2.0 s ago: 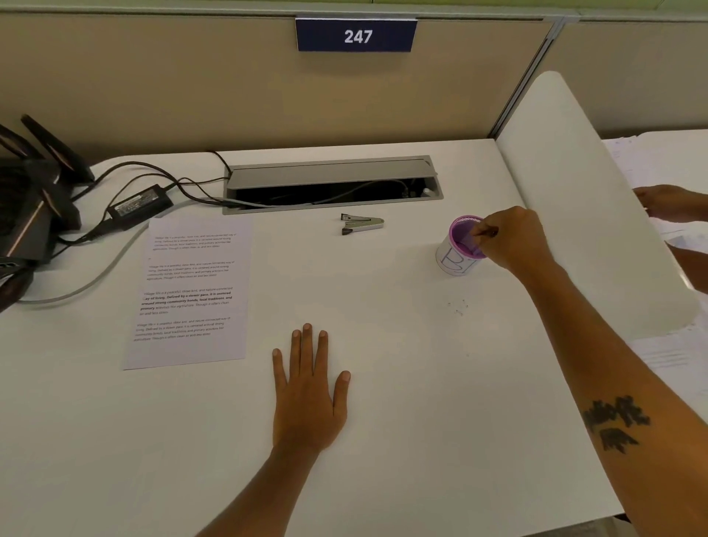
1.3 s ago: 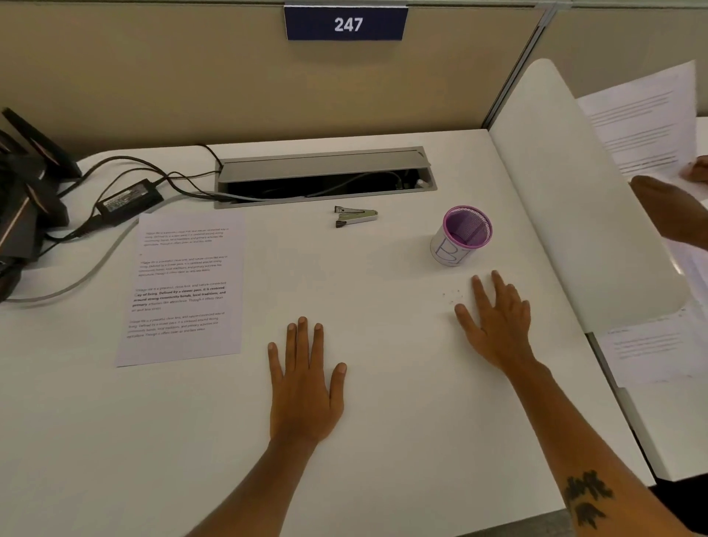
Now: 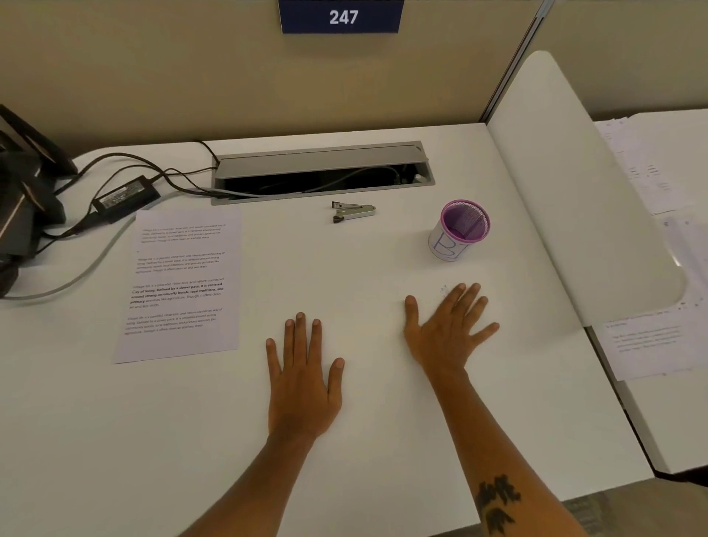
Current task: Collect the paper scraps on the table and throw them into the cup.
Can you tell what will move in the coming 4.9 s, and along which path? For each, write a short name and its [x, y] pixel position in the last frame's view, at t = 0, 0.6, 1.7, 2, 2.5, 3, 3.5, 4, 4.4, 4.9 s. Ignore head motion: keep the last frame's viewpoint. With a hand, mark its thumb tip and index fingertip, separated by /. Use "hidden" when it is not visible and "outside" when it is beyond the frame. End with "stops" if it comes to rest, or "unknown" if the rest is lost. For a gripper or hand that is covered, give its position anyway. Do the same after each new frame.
right hand: [413, 300]/[463, 291] [418, 320]/[444, 285] [440, 312]/[468, 279] [445, 293]/[466, 268] [423, 324]/[470, 300] [419, 302]/[456, 284] [438, 288]/[446, 282] [445, 283]/[446, 283] [450, 284]/[450, 287] [464, 286]/[456, 290]

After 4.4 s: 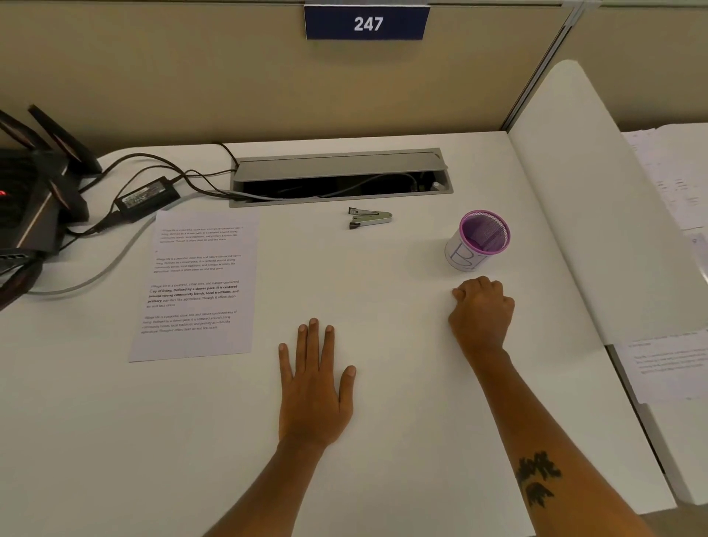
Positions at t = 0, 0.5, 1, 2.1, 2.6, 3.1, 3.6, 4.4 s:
bunch of tiny paper scraps: [455, 291] [468, 293] [495, 233] hidden hidden hidden hidden hidden
right hand: [466, 295]/[466, 298] [481, 298]/[472, 302] [505, 236]/[499, 246] [485, 287]/[492, 277] [434, 309]/[463, 288] [449, 293]/[458, 289] [454, 288]/[454, 288] [454, 292]/[457, 293]

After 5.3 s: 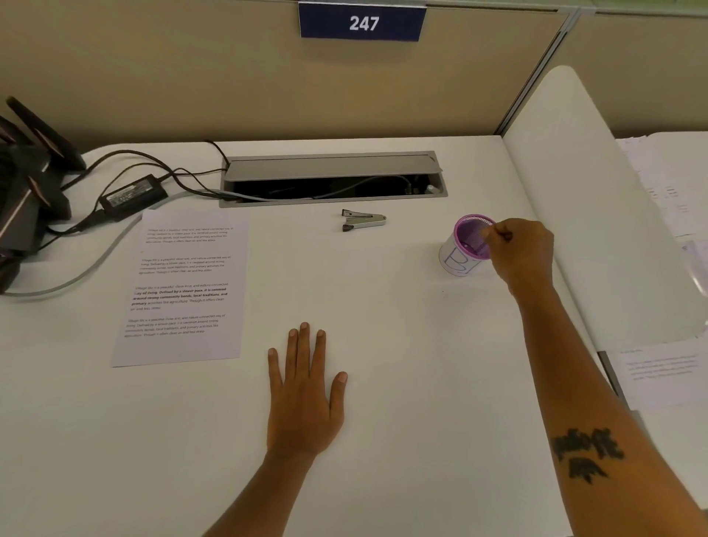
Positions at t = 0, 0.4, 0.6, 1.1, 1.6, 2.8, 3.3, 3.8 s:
tiny paper scrap: [446, 292] [446, 292] [446, 292] [446, 292] [442, 291] [442, 298] [470, 259] [484, 234]
right hand: [494, 233]/[490, 242] [497, 237]/[491, 232] [491, 244]/[490, 245] [440, 318]/[452, 299] [463, 311]/[447, 294] [454, 310]/[446, 306] [486, 269]/[480, 274] [500, 242]/[486, 243]

